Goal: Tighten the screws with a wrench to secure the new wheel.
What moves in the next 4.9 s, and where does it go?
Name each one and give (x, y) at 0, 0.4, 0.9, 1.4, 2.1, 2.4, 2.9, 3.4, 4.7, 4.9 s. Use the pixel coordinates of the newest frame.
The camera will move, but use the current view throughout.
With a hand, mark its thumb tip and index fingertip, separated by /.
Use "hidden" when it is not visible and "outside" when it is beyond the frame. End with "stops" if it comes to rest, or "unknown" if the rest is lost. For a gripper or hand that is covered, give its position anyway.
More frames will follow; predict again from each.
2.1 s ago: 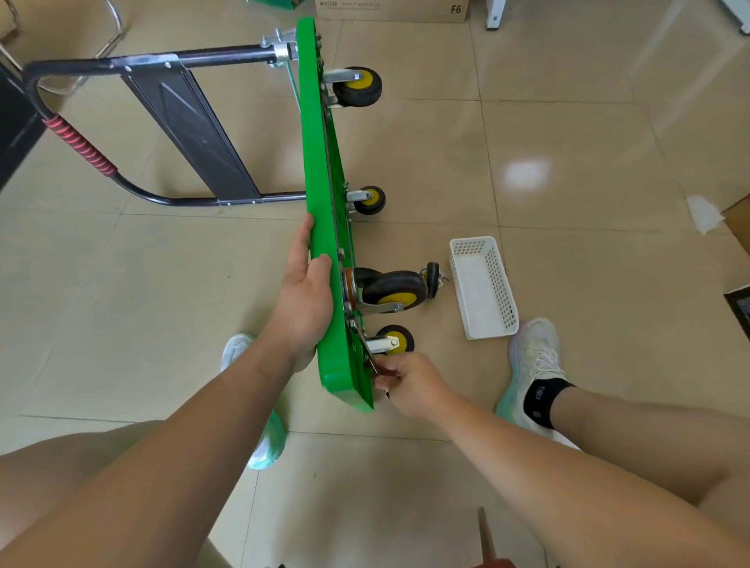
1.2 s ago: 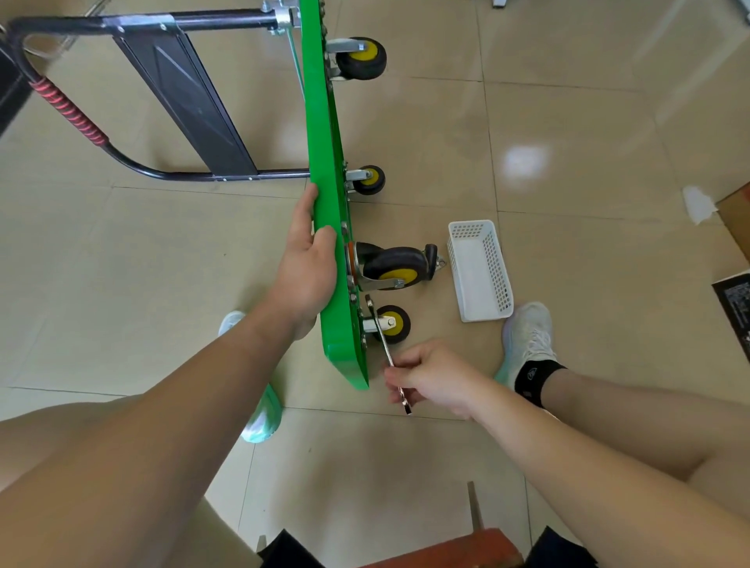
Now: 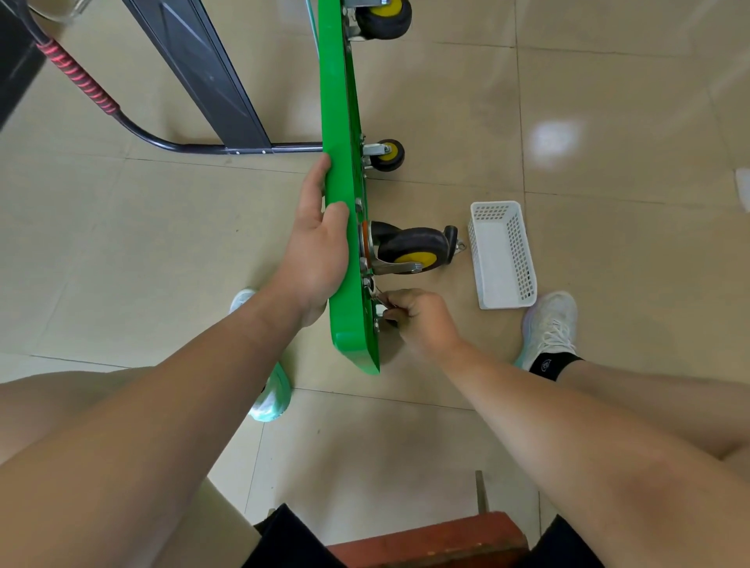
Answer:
green platform handcart: (342, 164) (343, 158) (342, 155) (343, 153) (342, 153) (342, 153) (343, 153) (342, 156) (345, 147) (345, 148)
silver open-end wrench: (380, 300) (380, 336) (402, 347) (384, 316) (380, 314) (381, 326) (378, 305) (378, 302) (394, 330) (389, 322)
right hand: (390, 315)/(375, 301) (378, 354)/(370, 348) (398, 371)/(397, 380) (390, 336)/(379, 327) (384, 332)/(372, 323) (379, 349)/(375, 346) (390, 321)/(376, 313) (397, 314)/(380, 308) (390, 357)/(382, 336) (387, 346)/(380, 326)

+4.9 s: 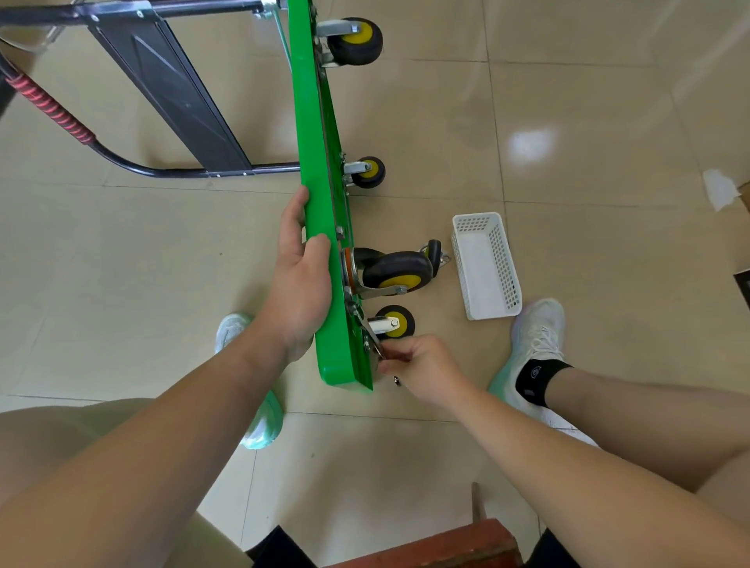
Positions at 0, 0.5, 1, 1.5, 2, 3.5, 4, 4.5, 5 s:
silver open-end wrench: (376, 344) (367, 332) (368, 338) (369, 338) (368, 351) (392, 365) (381, 334) (372, 342) (380, 348)
left hand: (316, 238)/(309, 183) (316, 239)/(311, 186) (318, 238)/(310, 184) (314, 239)/(310, 187) (315, 239)/(311, 185) (325, 238)/(316, 185) (324, 238)/(317, 185) (326, 239)/(318, 187) (335, 235)/(316, 188)
right hand: (375, 369)/(367, 349) (375, 346)/(363, 333) (368, 354)/(361, 340) (369, 357)/(362, 344) (363, 373)/(353, 352) (388, 379)/(378, 372) (390, 356)/(378, 344) (373, 362)/(365, 347) (375, 363)/(370, 349)

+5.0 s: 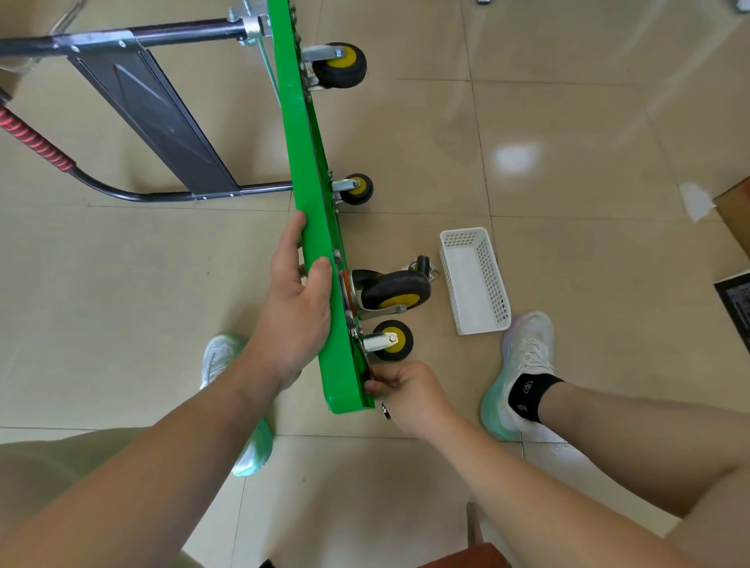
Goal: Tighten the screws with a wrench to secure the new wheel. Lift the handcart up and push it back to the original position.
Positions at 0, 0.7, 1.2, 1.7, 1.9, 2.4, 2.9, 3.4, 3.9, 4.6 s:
green platform handcart: (314, 205) (316, 204) (315, 204) (309, 214) (305, 210) (303, 222) (296, 218) (307, 207) (319, 196) (352, 222)
silver open-end wrench: (369, 369) (374, 385) (375, 385) (436, 360) (434, 346) (428, 347) (429, 343) (427, 342) (449, 379) hidden
left hand: (320, 260)/(300, 213) (325, 264)/(303, 214) (325, 261)/(303, 212) (329, 261)/(305, 210) (331, 256)/(312, 205) (338, 253)/(316, 198) (336, 253)/(318, 196) unknown
right hand: (365, 385)/(359, 370) (367, 391)/(357, 379) (369, 398)/(362, 382) (428, 368)/(435, 377) (426, 348)/(433, 361) (418, 351)/(428, 360) (418, 358)/(431, 356) (431, 354)/(431, 352) (473, 262)/(465, 261) outside

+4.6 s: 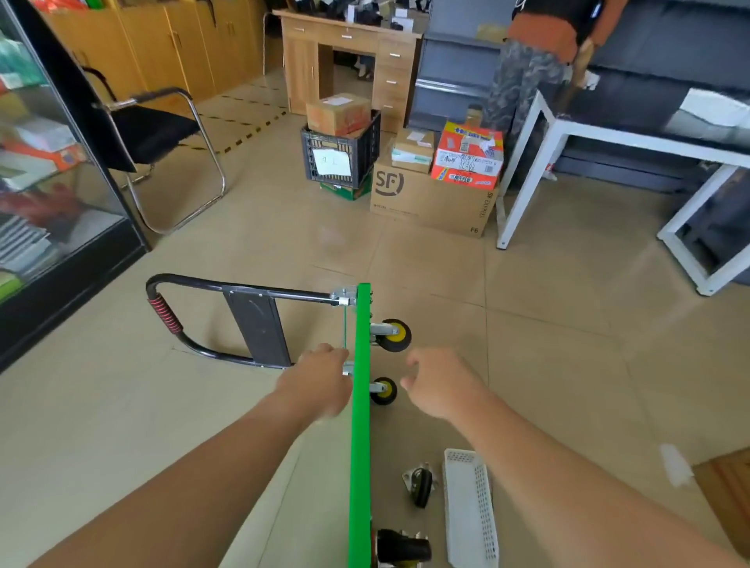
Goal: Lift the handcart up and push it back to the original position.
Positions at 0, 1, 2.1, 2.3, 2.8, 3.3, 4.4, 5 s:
green platform handcart: (361, 427) (361, 427) (361, 427) (361, 427) (361, 427) (361, 427) (242, 300) (193, 260)
left hand: (345, 370)/(345, 347) outside (224, 10)/(251, 26) (209, 26)/(240, 47) (146, 88)/(162, 114) (160, 162)/(165, 189) (179, 270)/(169, 279) (146, 223)/(131, 231)
right hand: (405, 376)/(410, 366) outside (246, 1)/(277, 15) (178, 21)/(205, 43) (64, 86)/(88, 118) (79, 158)/(75, 187) (151, 267)/(150, 267) (109, 215)/(110, 216)

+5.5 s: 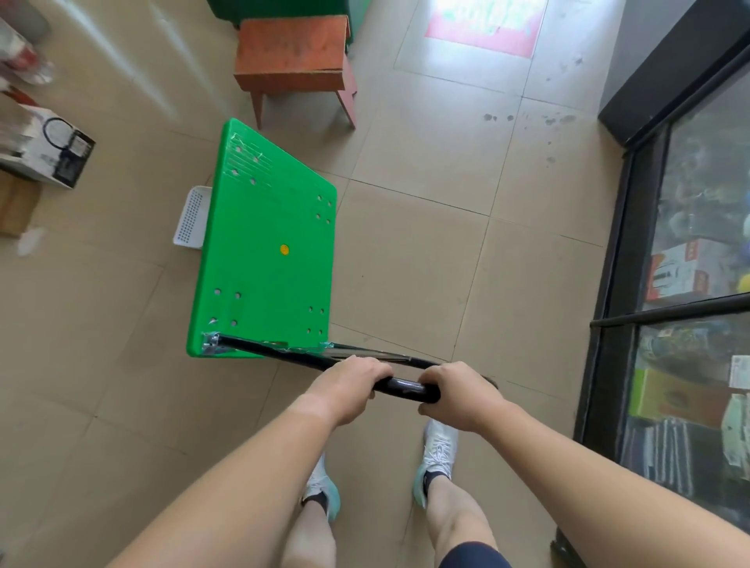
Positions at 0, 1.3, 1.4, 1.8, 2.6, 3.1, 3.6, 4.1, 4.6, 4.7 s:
green platform handcart: (275, 252) outside (5, 357) (19, 421) outside outside outside outside outside outside
left hand: (354, 382)/(384, 384) (83, 437)/(153, 399) (82, 449)/(151, 406) (83, 520)/(142, 471) outside outside outside outside outside/(33, 419) outside/(42, 386)
right hand: (422, 404)/(422, 392) (257, 452)/(252, 439) (257, 457)/(255, 440) (254, 508)/(256, 487) outside/(56, 565) outside/(54, 533) outside outside (86, 488)/(104, 473) (96, 446)/(113, 433)

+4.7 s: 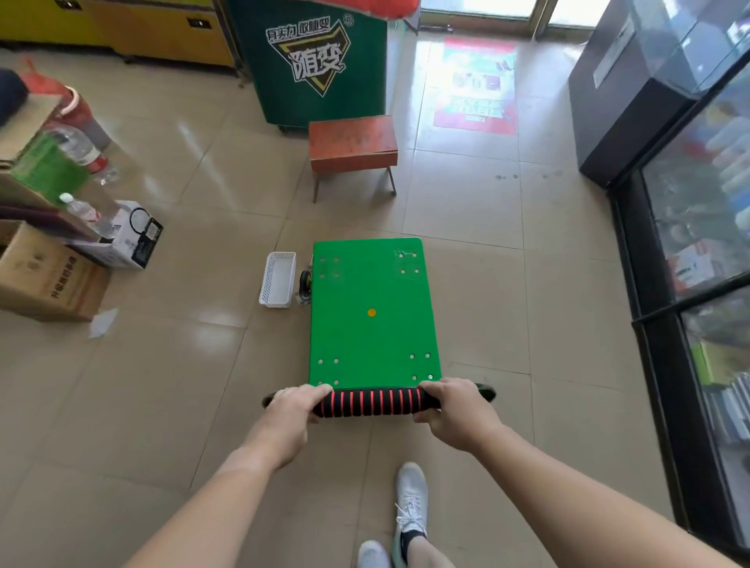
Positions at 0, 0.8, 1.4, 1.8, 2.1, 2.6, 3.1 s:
green platform handcart: (371, 313) (365, 284) (357, 382) (361, 382) (363, 326) (365, 245) (368, 238)
left hand: (301, 411)/(328, 384) (319, 366)/(332, 350) (322, 515)/(336, 488) (307, 521)/(335, 487) (304, 433)/(330, 398) (320, 309)/(328, 294) (316, 299)/(327, 282)
right hand: (416, 411)/(419, 402) (411, 363)/(414, 353) (429, 523)/(430, 490) (430, 529)/(429, 493) (417, 435)/(420, 415) (401, 306)/(404, 297) (399, 293)/(401, 285)

